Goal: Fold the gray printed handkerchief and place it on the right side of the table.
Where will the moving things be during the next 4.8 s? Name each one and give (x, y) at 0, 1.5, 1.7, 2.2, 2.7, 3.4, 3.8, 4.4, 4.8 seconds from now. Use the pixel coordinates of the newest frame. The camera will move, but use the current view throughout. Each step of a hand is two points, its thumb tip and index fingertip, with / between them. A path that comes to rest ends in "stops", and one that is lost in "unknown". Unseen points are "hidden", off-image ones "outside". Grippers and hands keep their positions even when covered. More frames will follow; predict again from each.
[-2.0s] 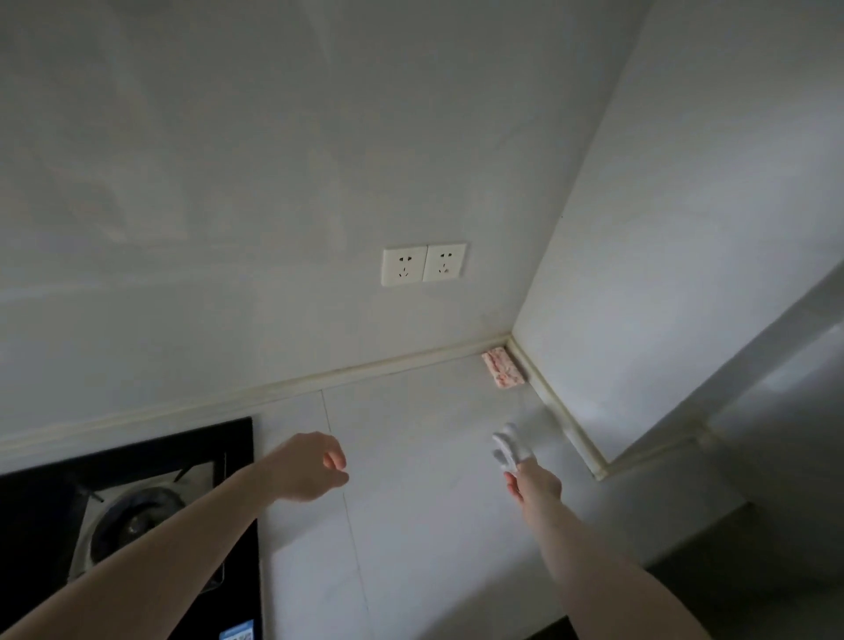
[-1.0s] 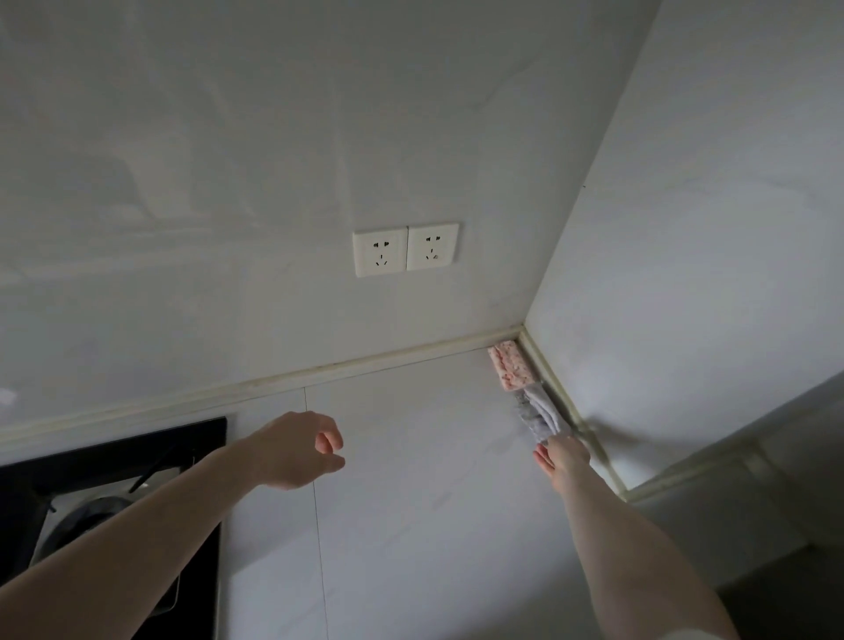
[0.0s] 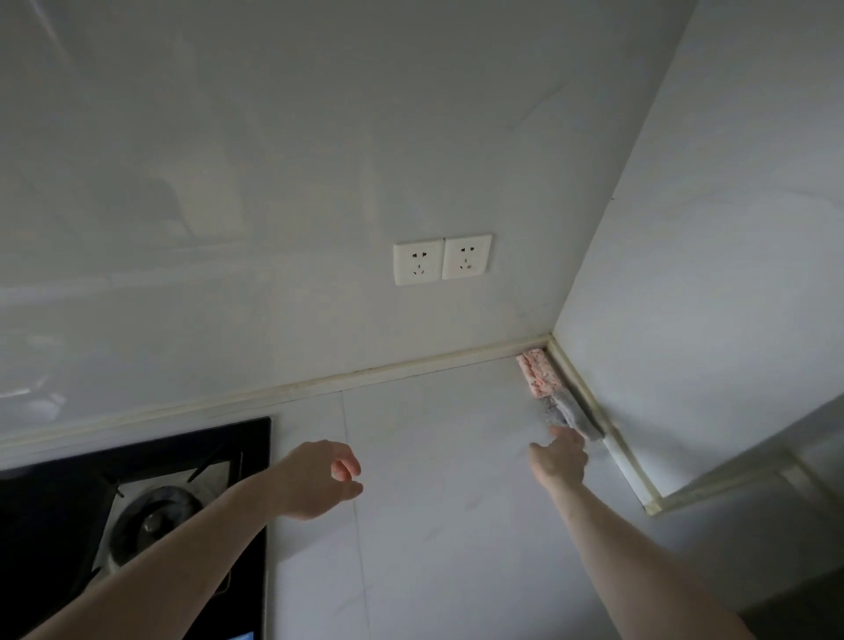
right hand: (536, 449)/(549, 433) outside outside outside outside outside outside unknown

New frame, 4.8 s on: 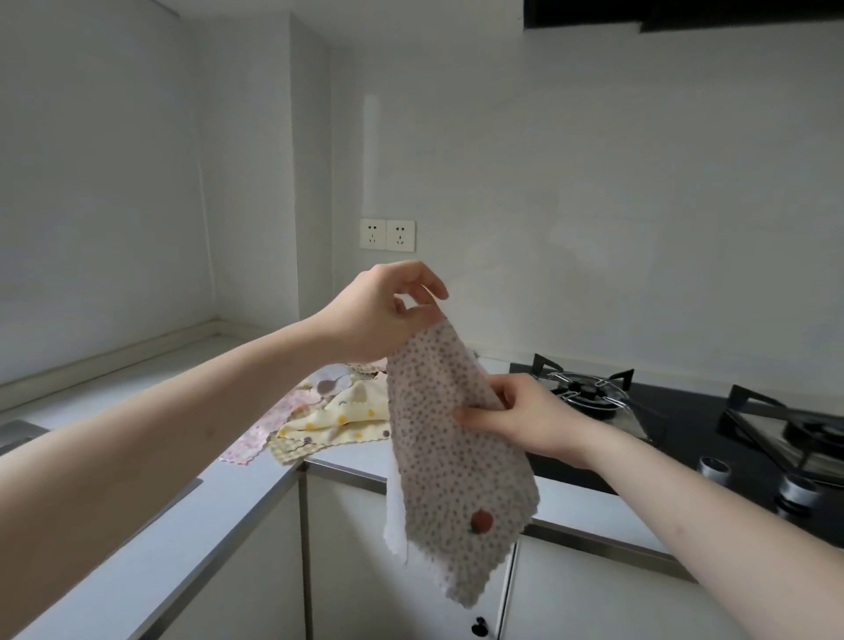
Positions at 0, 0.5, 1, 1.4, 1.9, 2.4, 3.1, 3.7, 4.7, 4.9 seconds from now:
gray printed handkerchief with red spots: (451, 455) (468, 443) (477, 429) (503, 378) (502, 470) (497, 452) (491, 460) (503, 454) (475, 454) (473, 454)
left hand: (433, 309)/(440, 299) (465, 333)/(461, 341) (439, 335)/(435, 339) (450, 344)/(444, 347) (444, 462)/(441, 465) (436, 412)/(437, 417) (441, 433)/(438, 430) (436, 433)/(435, 425) (448, 424)/(437, 422) (451, 437)/(440, 421)
right hand: (456, 411)/(454, 410) (494, 416)/(481, 399) (541, 374)/(548, 379) (570, 373)/(575, 376) (577, 483)/(574, 477) (554, 426)/(555, 417) (537, 440)/(544, 433) (548, 420)/(557, 418) (494, 423)/(502, 416) (492, 429)/(496, 421)

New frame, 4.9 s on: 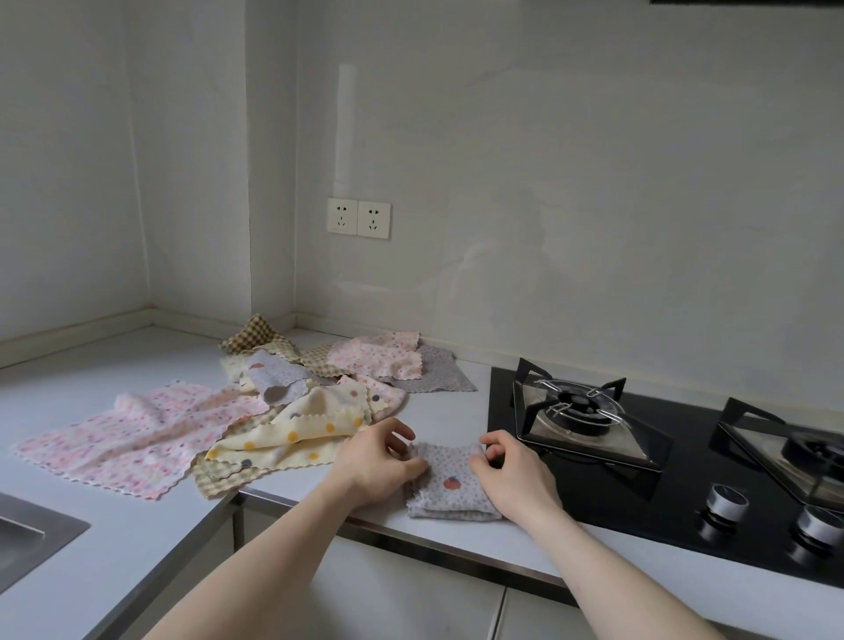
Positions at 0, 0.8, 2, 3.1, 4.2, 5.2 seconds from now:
gray printed handkerchief with red spots: (452, 482) (439, 477) (442, 454) (439, 458) (574, 299) outside
left hand: (427, 461)/(414, 440) (417, 452)/(418, 438) (410, 446)/(419, 443) (425, 449)/(408, 436) (536, 286)/(517, 287) outside
right hand: (476, 451)/(480, 440) (467, 467)/(463, 445) (476, 461)/(467, 456) (469, 461)/(472, 448) (617, 302)/(619, 310) outside

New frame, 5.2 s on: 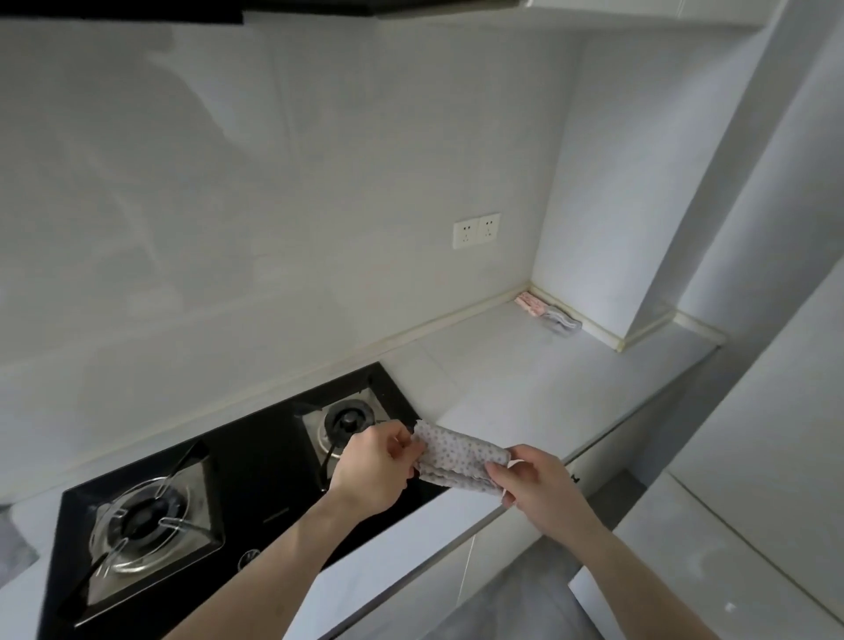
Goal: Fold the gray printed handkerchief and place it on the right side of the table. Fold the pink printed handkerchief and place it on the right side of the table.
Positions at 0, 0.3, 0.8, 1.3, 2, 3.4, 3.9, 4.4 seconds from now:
gray printed handkerchief with red spots: (459, 459) (489, 404) (536, 356) (571, 341) (593, 335) hidden hidden hidden
left hand: (419, 438)/(412, 456) (458, 383)/(448, 400) (494, 332)/(486, 339) (500, 317)/(496, 316) (514, 318)/(509, 317) (378, 498)/(361, 484) outside outside
right hand: (487, 465)/(496, 476) (510, 414)/(516, 423) (551, 367)/(553, 373) (580, 351)/(580, 356) (591, 354)/(598, 341) (416, 439)/(397, 410) (248, 631)/(204, 593) outside

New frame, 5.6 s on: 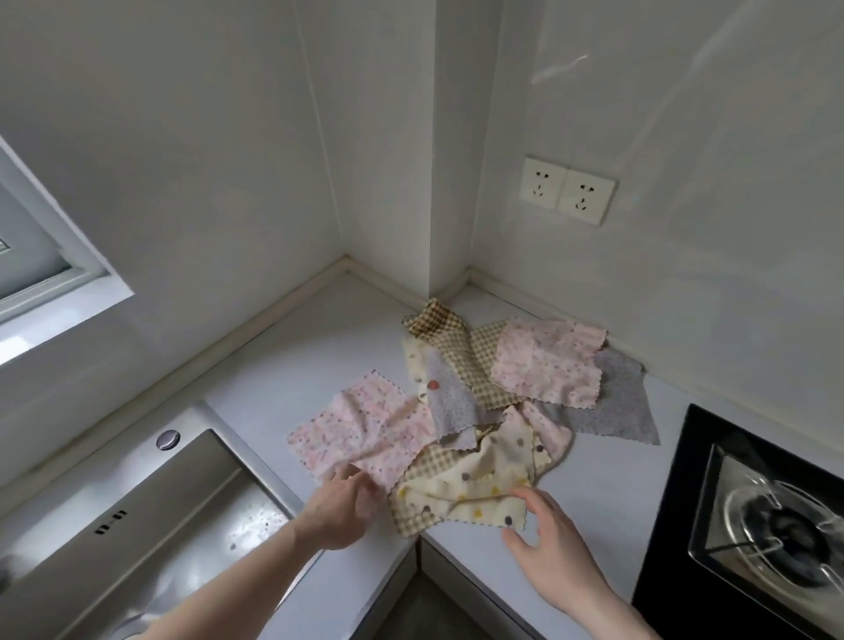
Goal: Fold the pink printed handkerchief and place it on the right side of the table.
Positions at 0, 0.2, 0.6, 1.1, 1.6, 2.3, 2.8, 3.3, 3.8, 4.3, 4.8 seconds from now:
pink printed handkerchief: (363, 430) (363, 430) (363, 429) (362, 416) (371, 443) (537, 601) (563, 572) (659, 518) (600, 613) (603, 574) (601, 542)
left hand: (370, 516)/(379, 494) (368, 501)/(372, 487) (376, 496)/(374, 493) (366, 488)/(365, 486) (351, 476)/(351, 466) outside (593, 583)/(567, 598) (622, 525)/(612, 523) outside (531, 565)/(529, 581) (535, 525)/(532, 529)
right hand: (506, 526)/(507, 489) (480, 512)/(478, 481) (472, 514)/(468, 490) (478, 522)/(478, 493) (482, 611)/(492, 570) outside/(597, 629) outside outside outside outside (693, 600)/(696, 582)

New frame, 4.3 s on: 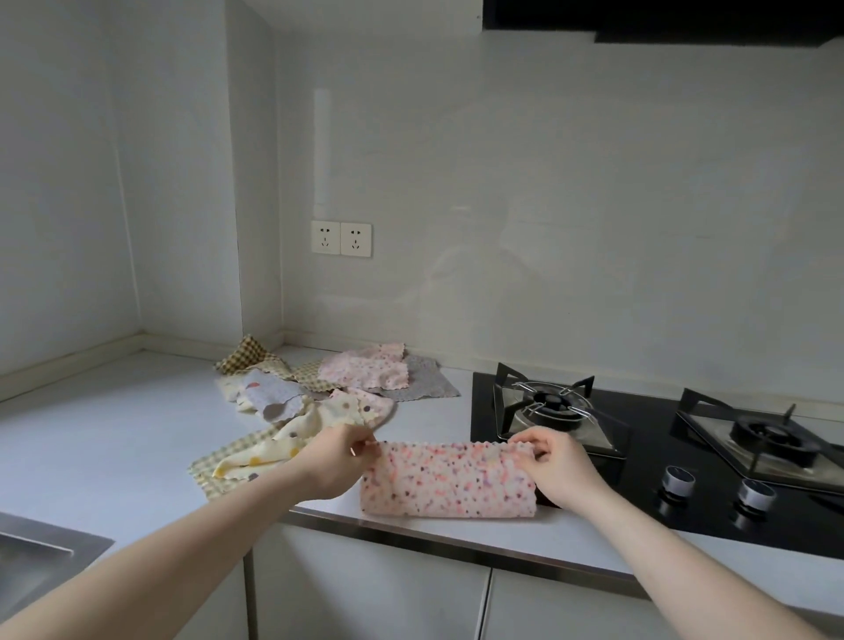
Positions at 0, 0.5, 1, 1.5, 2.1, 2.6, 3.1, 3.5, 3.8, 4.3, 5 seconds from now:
pink printed handkerchief: (448, 480) (444, 473) (442, 478) (449, 472) (452, 475) (418, 476) (412, 477) (407, 475) (408, 471) (411, 460) (406, 461)
left hand: (372, 448)/(373, 459) (372, 435)/(371, 444) (379, 452)/(376, 446) (379, 446)/(372, 449) (380, 447)/(378, 439) (371, 449)/(377, 440) (387, 446)/(376, 434) (377, 450)/(376, 430) (380, 450)/(381, 430) (382, 446)/(387, 443) (392, 451)/(379, 464)
right hand: (515, 454)/(508, 448) (506, 442)/(503, 431) (488, 457)/(506, 448) (500, 455)/(505, 456) (502, 440)/(516, 425) (420, 431)/(434, 411) (438, 438)/(446, 419) (421, 451)/(435, 434) (429, 462)/(431, 433) (441, 457)/(434, 448) (435, 449)/(440, 467)

